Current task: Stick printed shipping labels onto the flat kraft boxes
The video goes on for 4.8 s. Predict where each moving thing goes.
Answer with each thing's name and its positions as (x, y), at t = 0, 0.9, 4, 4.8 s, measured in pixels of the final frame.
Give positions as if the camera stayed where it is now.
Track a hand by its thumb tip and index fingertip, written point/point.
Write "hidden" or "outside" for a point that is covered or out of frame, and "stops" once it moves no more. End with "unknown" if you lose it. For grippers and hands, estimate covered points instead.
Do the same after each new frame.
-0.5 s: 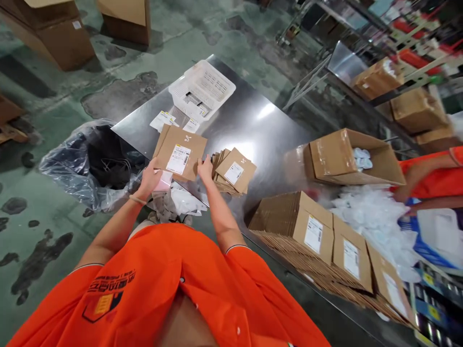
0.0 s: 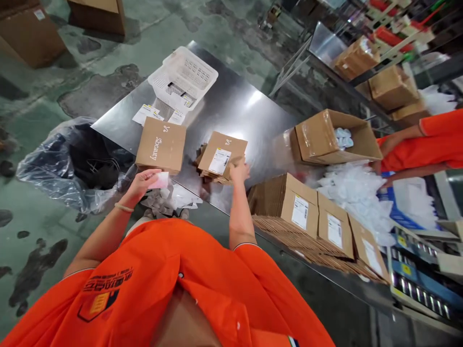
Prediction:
printed white shipping label: hidden (151, 196) (149, 184) (158, 164)
pinkish bunch of label sheets: (159, 179) (157, 203) (158, 199) (157, 187)
left hand: (161, 179)/(161, 172) (148, 184)/(144, 174) (135, 169)/(140, 170) (164, 188)/(161, 184)
right hand: (226, 162)/(230, 157) (153, 185)/(153, 182) (154, 187)/(155, 181) (168, 154)/(167, 155)

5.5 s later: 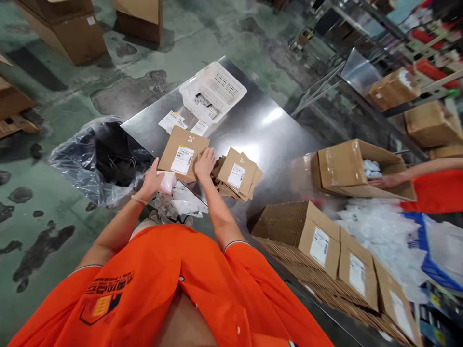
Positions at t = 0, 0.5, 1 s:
flat kraft box: (184, 152) (238, 166) (237, 173)
printed white shipping label: (182, 160) (236, 173) (235, 178)
pinkish bunch of label sheets: (166, 182) (174, 188) (169, 198)
left hand: (166, 174)/(165, 165) (177, 185)/(176, 179) (159, 174)/(160, 171)
right hand: (196, 153)/(201, 149) (245, 176)/(252, 170) (172, 188)/(173, 183)

